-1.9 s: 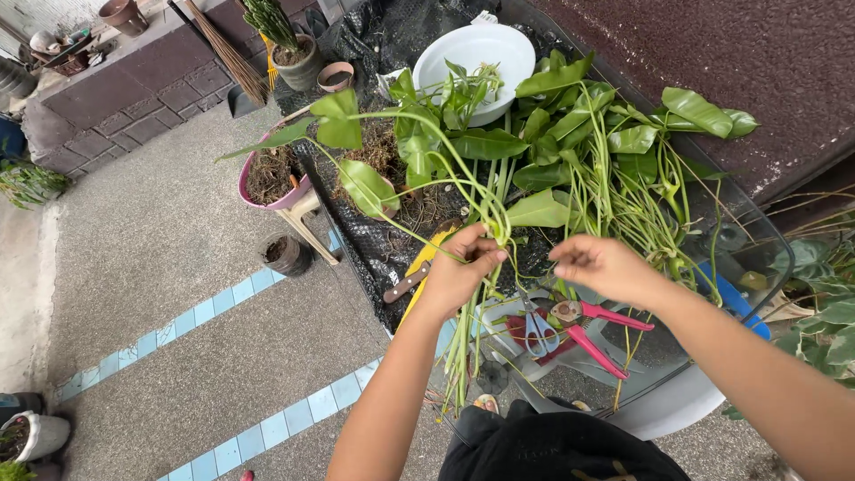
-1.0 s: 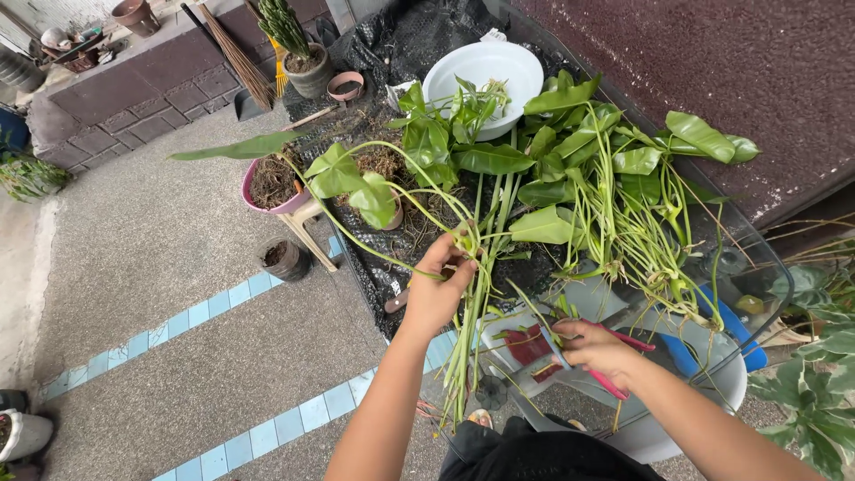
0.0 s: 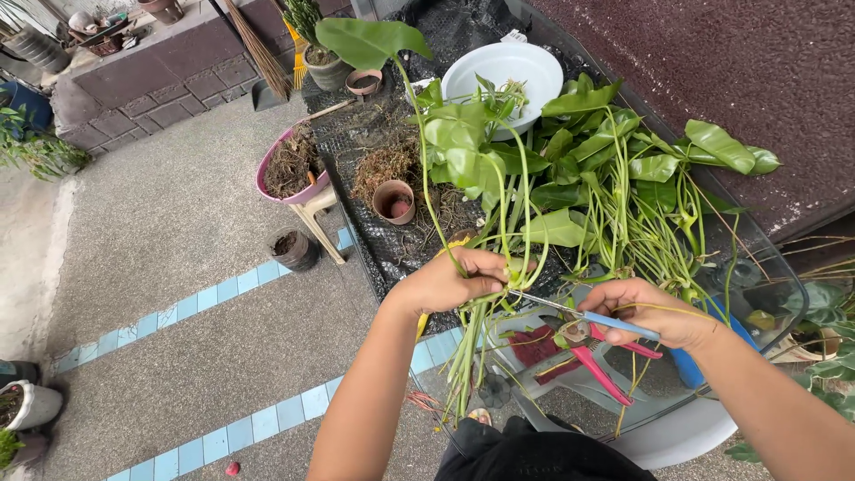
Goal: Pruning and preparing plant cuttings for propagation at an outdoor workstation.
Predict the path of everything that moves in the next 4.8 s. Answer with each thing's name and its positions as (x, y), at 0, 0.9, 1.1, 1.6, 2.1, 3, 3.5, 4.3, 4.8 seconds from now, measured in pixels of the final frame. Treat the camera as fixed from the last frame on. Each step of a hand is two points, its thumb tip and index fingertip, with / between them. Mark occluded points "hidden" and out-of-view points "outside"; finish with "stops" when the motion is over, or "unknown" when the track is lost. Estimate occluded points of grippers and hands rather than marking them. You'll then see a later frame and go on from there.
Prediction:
blue-handled scissors: (594, 318) (575, 326) (572, 325) (576, 325) (578, 327) (589, 363) (540, 381) stops
pink-handled pruning shears: (598, 351) (598, 351) (598, 351) (598, 351) (598, 351) (598, 351) (598, 351) (622, 356) (587, 350)
small leafy philodendron cutting: (488, 200) (503, 202) (497, 196) (484, 196) (468, 212) (442, 232) (453, 235) (451, 234) (470, 229)
left hand: (500, 290)/(517, 275) (512, 267)/(531, 260) (508, 265)/(526, 257) (506, 277)/(522, 261) (516, 290)/(522, 267) (493, 269)/(491, 245) (496, 272)/(498, 244) (505, 277)/(511, 252) (526, 289)/(534, 270)
right hand: (608, 337)/(583, 313) (585, 353)/(565, 327) (582, 352)/(564, 327) (586, 351)/(567, 323) (585, 354)/(566, 327) (588, 391)/(566, 353) (562, 390)/(554, 373) (631, 396)/(618, 360) (597, 401)/(589, 329)

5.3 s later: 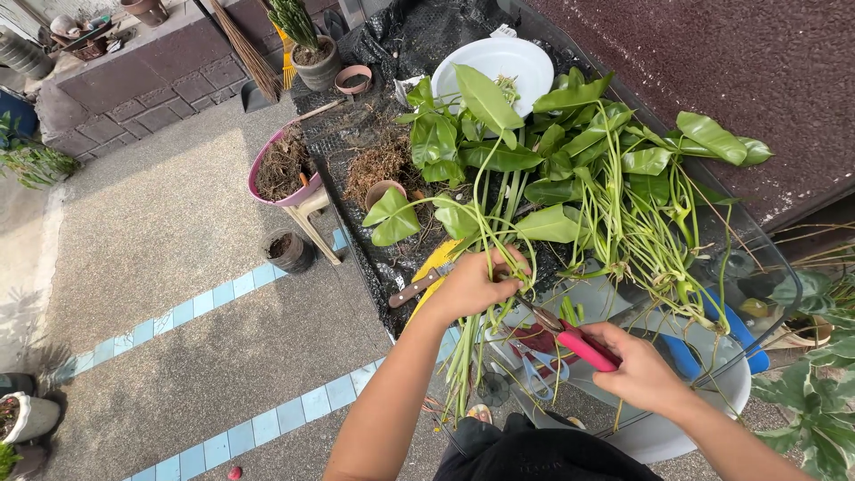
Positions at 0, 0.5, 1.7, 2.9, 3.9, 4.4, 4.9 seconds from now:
pink-handled pruning shears: (572, 338) (566, 351) (584, 349) (584, 349) (587, 347) (555, 342) (550, 339)
small leafy philodendron cutting: (468, 224) (454, 227) (505, 269) (445, 138) stops
single-leaf philodendron cutting: hidden hidden (593, 232) (374, 204) (394, 126) (414, 172) (404, 165)
left hand: (516, 286)/(524, 270) (517, 266)/(514, 252) (521, 349)/(549, 323) (394, 266)/(415, 261) (430, 245)/(443, 214) (454, 260)/(468, 243) (452, 260)/(473, 225)
right hand: (593, 379)/(582, 325) (590, 395)/(570, 345) (544, 261)/(514, 269) (521, 181)/(517, 147) (597, 388)/(593, 348) (555, 377)/(569, 305) (558, 376)/(562, 307)

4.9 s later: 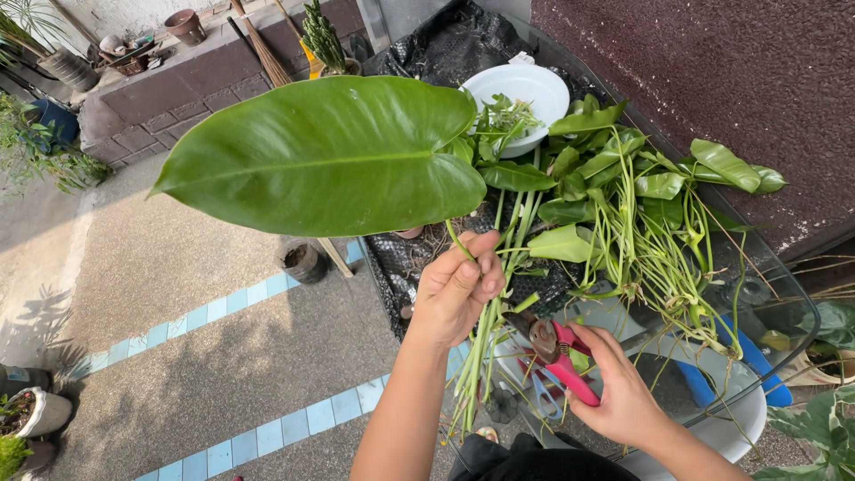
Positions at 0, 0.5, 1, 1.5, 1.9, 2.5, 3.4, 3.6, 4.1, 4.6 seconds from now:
pink-handled pruning shears: (561, 354) (563, 357) (566, 354) (595, 352) (586, 354) (600, 363) stops
single-leaf philodendron cutting: (427, 180) (410, 180) (379, 158) (371, 201) (388, 188) (457, 172) (451, 165) stops
large leafy philodendron cutting: (624, 200) (624, 200) (624, 200) (624, 200) (624, 200) (624, 200) (627, 204) (621, 196) (604, 212) (576, 238)
left hand: (469, 270)/(490, 238) (463, 268)/(483, 238) (446, 257)/(463, 225) (394, 231)/(400, 202) (424, 224)/(425, 200) (495, 129)/(490, 129) (432, 279)/(439, 270) (456, 310)/(464, 301) (593, 314)/(592, 302) (554, 337)/(561, 314)
right hand: (569, 393)/(574, 324) (568, 397)/(573, 330) (571, 401)/(570, 343) (598, 386)/(620, 337) (584, 382)/(606, 337) (582, 371)/(593, 336) (625, 246)/(635, 241) (628, 245)/(629, 240) (603, 284)/(600, 273) (613, 323)/(610, 314)

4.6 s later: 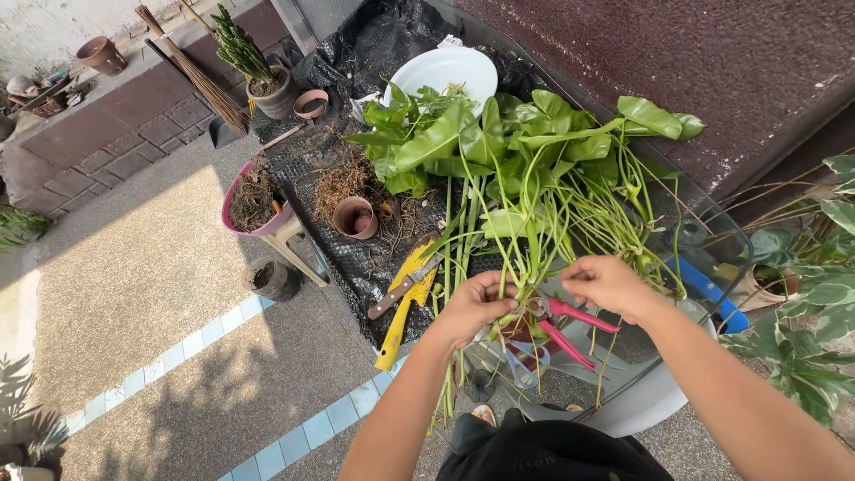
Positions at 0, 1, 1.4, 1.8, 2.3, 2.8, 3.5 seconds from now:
blue-handled scissors: (521, 361) (521, 361) (521, 361) (521, 361) (522, 368) (566, 379) (583, 353)
pink-handled pruning shears: (562, 322) (552, 357) (601, 338) (574, 316) (589, 313) stops
large leafy philodendron cutting: (514, 207) (477, 187) (425, 155) (385, 153) (372, 171) (368, 174) (371, 165)
left hand: (512, 305)/(516, 281) (480, 272)/(477, 250) (442, 239)/(434, 220) (431, 232)/(417, 215) (438, 252)/(422, 233) stops
right hand: (568, 280)/(565, 272) (578, 397)/(581, 312) (596, 380)/(613, 320) (570, 356)/(583, 311) (543, 372)/(532, 348) (577, 388)/(559, 360) (610, 339)/(582, 352)

